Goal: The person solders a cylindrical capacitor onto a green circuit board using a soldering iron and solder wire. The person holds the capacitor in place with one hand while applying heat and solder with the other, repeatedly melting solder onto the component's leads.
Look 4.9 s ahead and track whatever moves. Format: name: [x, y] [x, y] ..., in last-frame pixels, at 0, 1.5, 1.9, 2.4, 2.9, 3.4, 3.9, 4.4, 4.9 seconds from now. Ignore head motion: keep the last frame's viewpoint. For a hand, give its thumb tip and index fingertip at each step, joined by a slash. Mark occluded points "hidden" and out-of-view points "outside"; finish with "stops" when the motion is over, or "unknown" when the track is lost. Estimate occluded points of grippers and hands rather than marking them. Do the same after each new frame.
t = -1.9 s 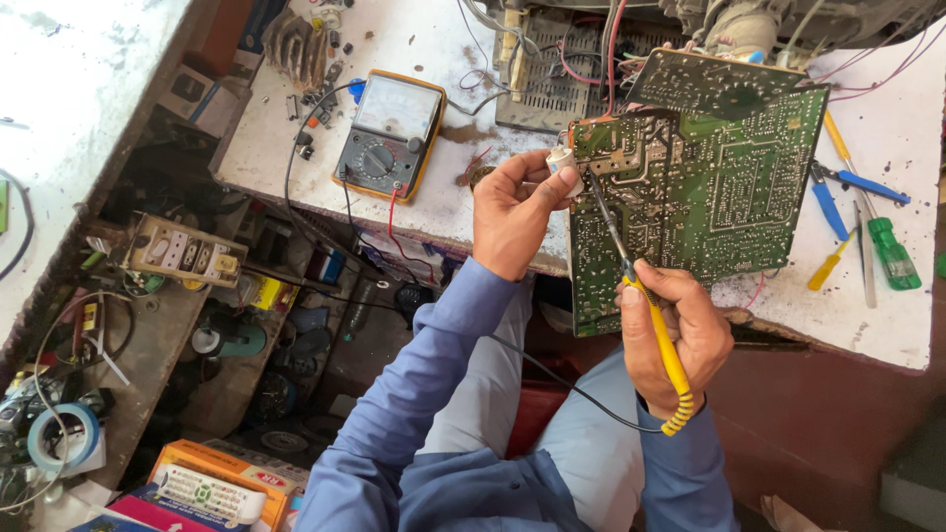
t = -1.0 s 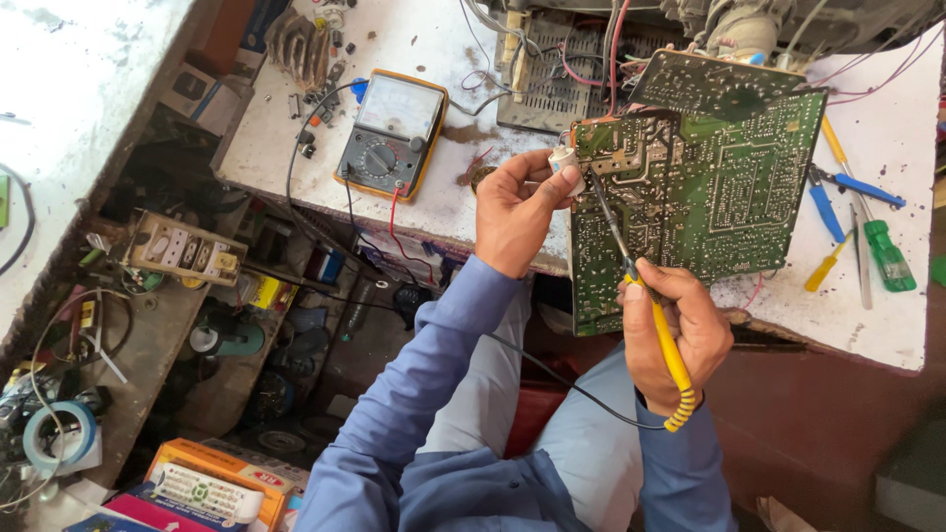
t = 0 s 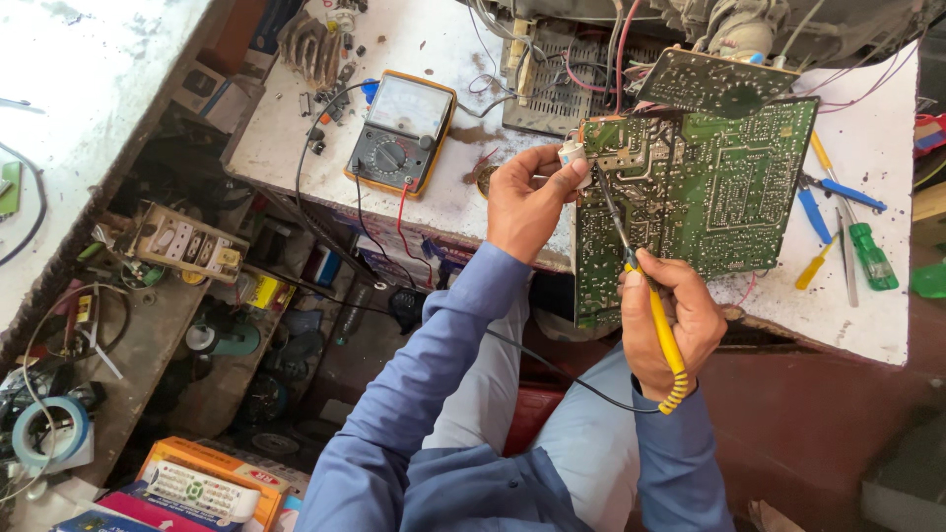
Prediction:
yellow-handled soldering iron: [643, 281] [729, 333] [718, 317] [664, 281] [657, 273] [664, 268] [669, 267] [666, 268] [661, 269]
small white cylinder (solder wire spool): [575, 160] [399, 287] [582, 171] [579, 167] stops
left hand: [579, 163]/[575, 150] [402, 297]/[393, 286] [587, 178]/[579, 159] [585, 175]/[575, 156] stops
right hand: [637, 274]/[643, 256] [744, 351]/[740, 326] [729, 324]/[730, 304] [675, 285]/[676, 266] [660, 273]/[664, 254] [658, 268]/[664, 247] [664, 268]/[671, 245] [661, 270]/[668, 247] [657, 271]/[664, 248]

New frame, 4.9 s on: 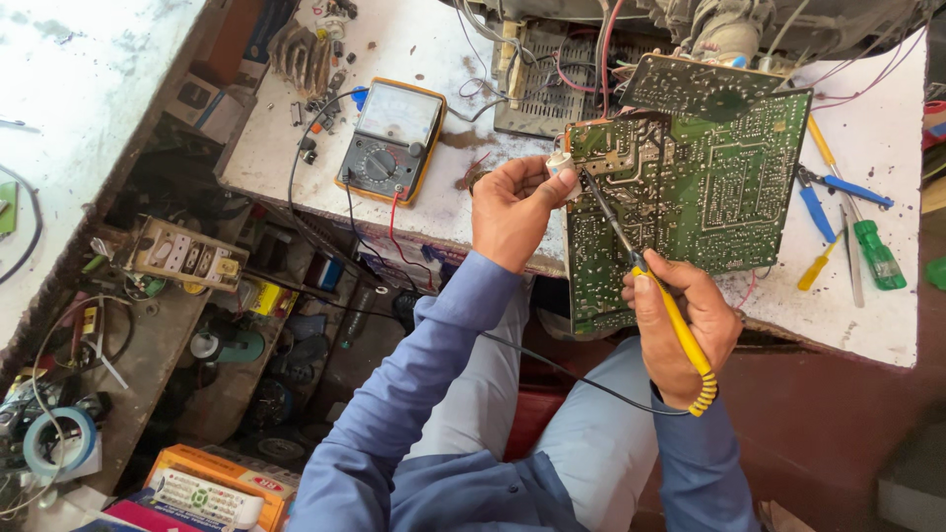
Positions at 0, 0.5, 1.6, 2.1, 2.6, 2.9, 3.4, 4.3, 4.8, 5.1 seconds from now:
yellow-handled soldering iron: [647, 278] [649, 278] [649, 277] [650, 276] [647, 277] [647, 275] [647, 276] [704, 316] [665, 294] [649, 286]
small white cylinder (solder wire spool): [562, 170] [562, 169] [562, 168] [562, 168] [562, 167] [562, 166] [562, 165] [536, 198] [561, 177] [562, 175]
left hand: [568, 175]/[563, 162] [568, 174]/[564, 162] [568, 174]/[565, 163] [569, 173]/[565, 162] [568, 172]/[565, 161] [566, 173]/[564, 162] [564, 172]/[563, 158] [534, 215]/[530, 194] [568, 188]/[559, 167] [570, 185]/[559, 166]
right hand: [643, 280]/[650, 256] [645, 278]/[652, 256] [645, 278]/[652, 257] [647, 276]/[655, 255] [644, 278]/[655, 262] [643, 278]/[655, 259] [649, 291]/[658, 271] [720, 330]/[721, 314] [678, 302]/[682, 286] [661, 291]/[664, 275]

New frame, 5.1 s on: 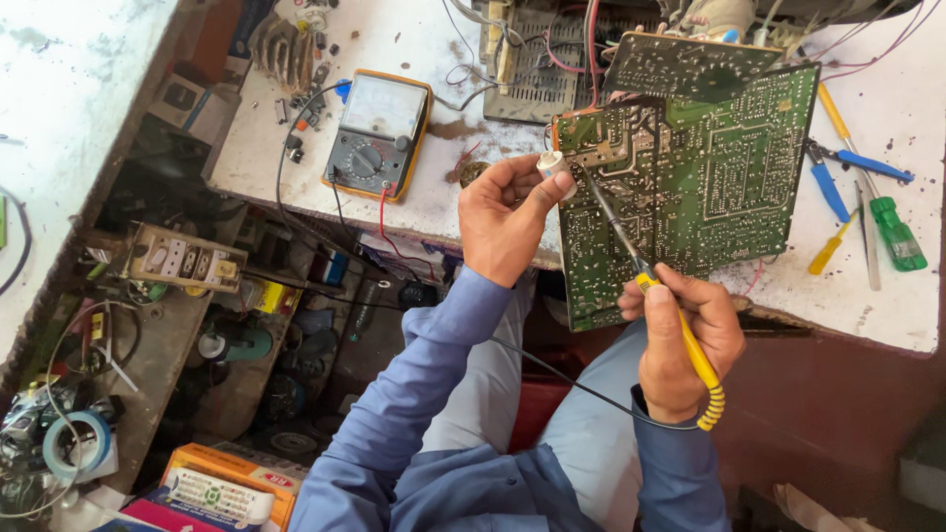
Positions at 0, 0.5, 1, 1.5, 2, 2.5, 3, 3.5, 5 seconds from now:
right hand: [662, 290]/[664, 273] [643, 282]/[648, 263] [647, 276]/[656, 257] stops

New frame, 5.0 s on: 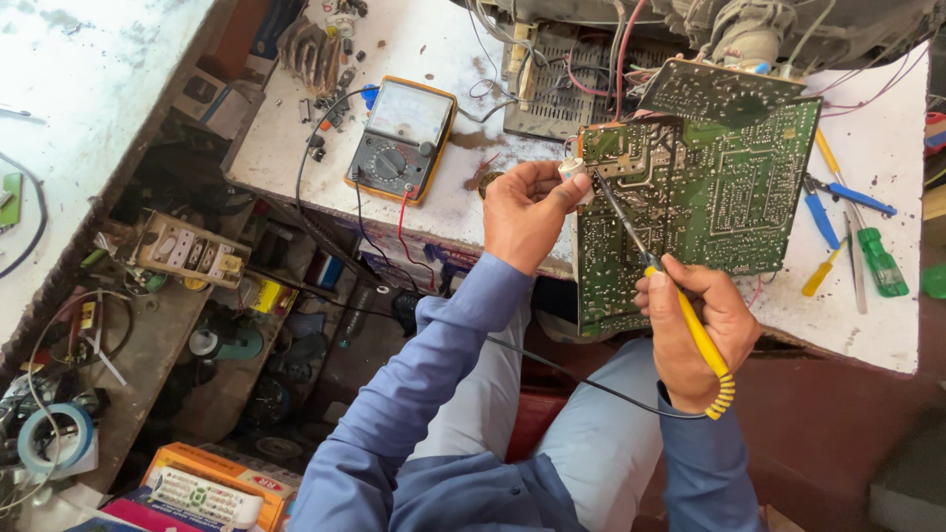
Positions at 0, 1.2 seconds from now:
yellow-handled soldering iron: [658, 278] [769, 364]
small white cylinder (solder wire spool): [575, 176] [212, 356]
left hand: [581, 178]/[572, 171] [389, 332]/[378, 325]
right hand: [660, 279]/[666, 263] [789, 378]/[785, 361]

